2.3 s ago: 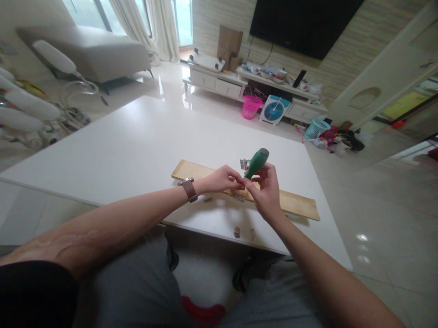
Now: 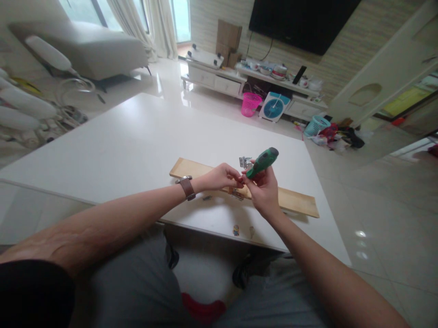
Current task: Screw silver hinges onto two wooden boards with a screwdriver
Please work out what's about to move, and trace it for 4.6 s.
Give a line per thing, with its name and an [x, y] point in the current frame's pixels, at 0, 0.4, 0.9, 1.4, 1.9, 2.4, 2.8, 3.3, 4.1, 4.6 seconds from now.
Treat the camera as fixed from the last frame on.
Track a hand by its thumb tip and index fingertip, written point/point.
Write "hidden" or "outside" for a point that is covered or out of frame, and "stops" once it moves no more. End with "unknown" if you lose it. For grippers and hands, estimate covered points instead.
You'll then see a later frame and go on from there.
green-handled screwdriver: [260, 165] [260, 163] [255, 164] [257, 164] [252, 160] [253, 160] [254, 159] [259, 162] [261, 163] [282, 157]
left hand: [245, 187]/[243, 187] [244, 188]/[244, 189] [244, 189]/[241, 190] [245, 188]/[238, 188] [244, 190]/[240, 188] [244, 188]/[237, 188] [244, 188]/[240, 187] [245, 188]/[241, 187] [243, 190]/[241, 189] [233, 194]/[238, 193]
right hand: [241, 175]/[250, 163] [241, 176]/[250, 163] [238, 176]/[251, 168] [236, 177]/[248, 171] [236, 178]/[247, 165] [236, 177]/[246, 166] [238, 175]/[247, 163] [240, 175]/[248, 166] [239, 174]/[249, 163] [264, 167]/[269, 158]

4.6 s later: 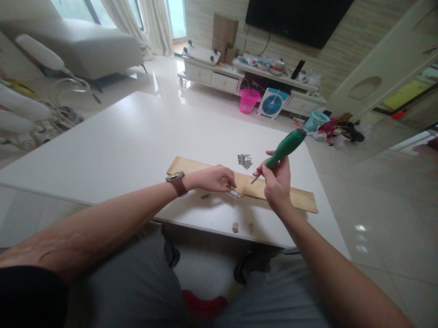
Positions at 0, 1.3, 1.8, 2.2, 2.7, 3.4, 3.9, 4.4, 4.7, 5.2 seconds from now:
green-handled screwdriver: [280, 153] [246, 210] [239, 212] [238, 210] [238, 208] [238, 209] [236, 209] [238, 207] [239, 205] [242, 201]
left hand: [231, 192]/[237, 190] [233, 190]/[231, 195] [231, 189]/[230, 195] [230, 189]/[228, 193] [230, 190]/[227, 194] [233, 193]/[227, 192] [231, 190]/[224, 192] [230, 190]/[225, 193] [232, 189]/[227, 191] [230, 189]/[228, 191]
right hand: [262, 163]/[267, 154] [250, 212]/[244, 213] [236, 216]/[226, 203] [234, 214]/[227, 209] [234, 212]/[227, 209] [233, 213]/[227, 208] [234, 213]/[227, 209] [232, 213]/[226, 208] [231, 212]/[227, 211] [232, 210]/[225, 203]

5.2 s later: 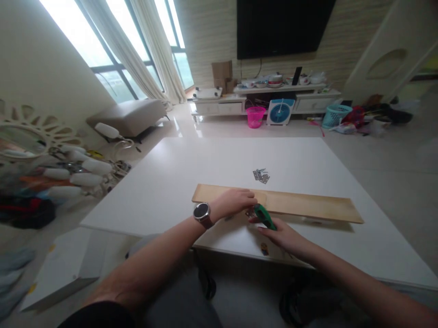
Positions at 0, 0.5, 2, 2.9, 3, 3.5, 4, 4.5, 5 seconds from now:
green-handled screwdriver: [266, 219] [269, 215] [265, 229] [252, 233] [253, 234] [258, 237] [258, 245] [261, 237] [266, 216]
silver hinge: [250, 213] [257, 221] [249, 226] [238, 232] [238, 233] [251, 223] [245, 227] [248, 223] [251, 225]
left hand: [251, 207]/[250, 209] [257, 209]/[251, 209] [218, 217]/[222, 223] [218, 219]/[218, 225] [220, 220]/[220, 225] [230, 225]/[233, 221] [247, 231]/[249, 226] [246, 229]/[248, 228] [254, 229]/[259, 233]
right hand: [256, 230]/[249, 223] [256, 225]/[251, 221] [256, 240]/[248, 237] [246, 244]/[239, 243] [247, 243]/[243, 246] [262, 243]/[252, 242] [264, 248]/[243, 236] [264, 242]/[252, 231] [254, 223]/[259, 230]

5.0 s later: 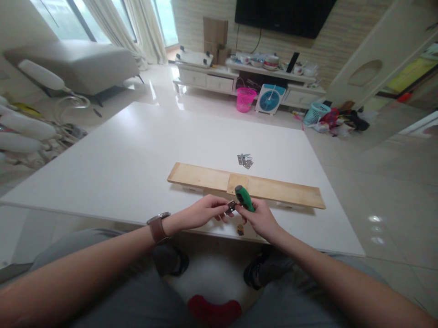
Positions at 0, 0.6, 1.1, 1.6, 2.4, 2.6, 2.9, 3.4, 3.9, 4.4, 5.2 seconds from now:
right hand: [234, 207]/[237, 213] [234, 206]/[237, 211] [235, 208]/[238, 210] [232, 212]/[234, 209] [232, 211]/[231, 208] [233, 211]/[231, 208] [233, 211]/[231, 208] [233, 212]/[230, 209] [236, 209]/[232, 205] [238, 208]/[236, 204] [233, 213]/[232, 210]

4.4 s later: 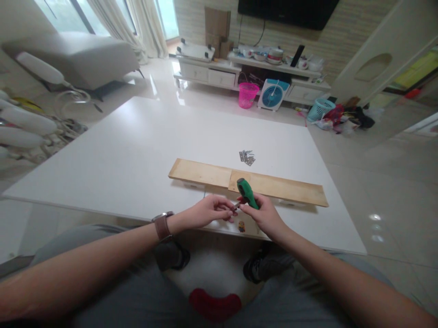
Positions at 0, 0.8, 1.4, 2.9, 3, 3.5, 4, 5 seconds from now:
green-handled screwdriver: [248, 195] [244, 197] [242, 197] [242, 197] [243, 197] [242, 197] [255, 196] [263, 194]
silver hinge: [235, 209] [231, 210] [233, 209] [233, 210] [232, 210] [233, 210] [247, 205] [245, 208]
left hand: [235, 217]/[237, 214] [233, 215]/[234, 218] [232, 214]/[232, 220] [233, 217]/[230, 218] [233, 217]/[231, 217] [232, 218]/[229, 217] [247, 209]/[244, 215] [242, 215]/[246, 208]
right hand: [239, 205]/[237, 201] [234, 210]/[233, 207] [232, 208]/[233, 208] [234, 211]/[232, 207] [234, 210]/[232, 206] [234, 212]/[233, 208] [247, 209]/[246, 206] [250, 205]/[253, 202]

